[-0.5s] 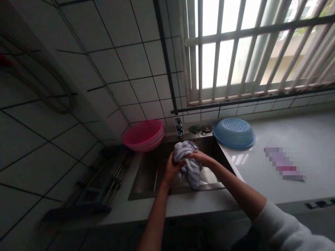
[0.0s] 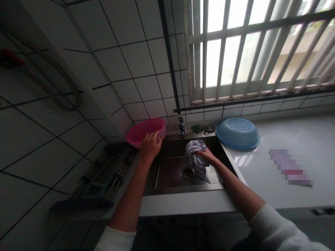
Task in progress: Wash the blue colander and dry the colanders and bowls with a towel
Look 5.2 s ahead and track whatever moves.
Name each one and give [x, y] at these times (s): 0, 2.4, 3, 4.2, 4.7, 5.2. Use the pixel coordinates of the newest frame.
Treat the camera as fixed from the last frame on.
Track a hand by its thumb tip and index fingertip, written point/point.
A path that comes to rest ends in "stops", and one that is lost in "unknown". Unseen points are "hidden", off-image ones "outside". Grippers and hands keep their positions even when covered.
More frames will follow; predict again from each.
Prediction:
white striped towel: [196, 155] [209, 156] [192, 160] [192, 161] [194, 161] [197, 160]
pink plastic colander: [146, 131] hidden [197, 152] [191, 153] [200, 156] [191, 151]
right hand: [195, 152]/[195, 147] [207, 152]/[204, 146] [192, 161]/[188, 159] [196, 162]/[195, 157] unknown

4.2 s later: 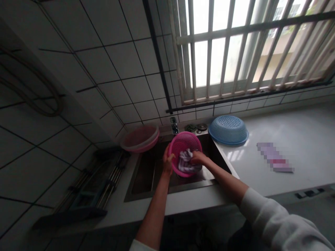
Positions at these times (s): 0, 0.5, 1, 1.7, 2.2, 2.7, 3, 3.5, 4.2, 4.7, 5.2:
white striped towel: [187, 161] [189, 160] [192, 160] [182, 163] [191, 169] [190, 163] [182, 161] [194, 154] [184, 162] [204, 148] [193, 156]
pink plastic colander: [185, 153] [194, 155] [185, 151] [191, 155] [189, 155] [187, 154] [190, 158] [188, 156] [187, 155] [186, 153] [187, 147]
left hand: [175, 155]/[172, 144] [176, 148]/[177, 144] [172, 148]/[172, 145] [173, 149]/[179, 149] unknown

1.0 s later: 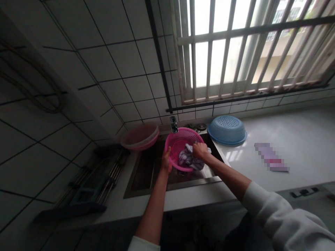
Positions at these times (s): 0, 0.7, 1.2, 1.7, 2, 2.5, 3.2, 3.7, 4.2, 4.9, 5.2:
white striped towel: [191, 158] [181, 162] [190, 167] [189, 162] [181, 159] [193, 153] [183, 160] [203, 147] [192, 155] [198, 155] [206, 136]
pink plastic colander: [184, 149] [190, 154] [188, 153] [186, 152] [189, 156] [188, 155] [186, 153] [185, 152] [186, 145] [181, 147] [180, 160]
left hand: [171, 147]/[172, 143] [173, 147]/[178, 148] unknown
right hand: [196, 152]/[195, 151] [184, 160]/[180, 160] [193, 164]/[189, 163] [190, 162]/[189, 160] [181, 158]/[177, 152] [197, 148]/[195, 146] [182, 154]/[179, 158] [203, 144]/[201, 139] [197, 155]/[195, 147] [205, 154]/[203, 147] [211, 139]/[214, 127]

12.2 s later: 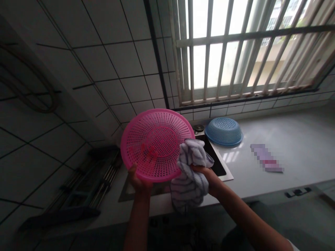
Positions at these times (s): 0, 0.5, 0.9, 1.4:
white striped towel: [191, 174] [228, 141] [225, 147] [157, 172]
pink plastic colander: [158, 145] [228, 96] [228, 126] [227, 130]
left hand: [137, 162]/[137, 148] [157, 157]/[161, 151] [163, 158]/[167, 155] unknown
right hand: [191, 166]/[185, 163] [230, 134]/[235, 126] [227, 140]/[229, 135] [169, 170]/[163, 153]

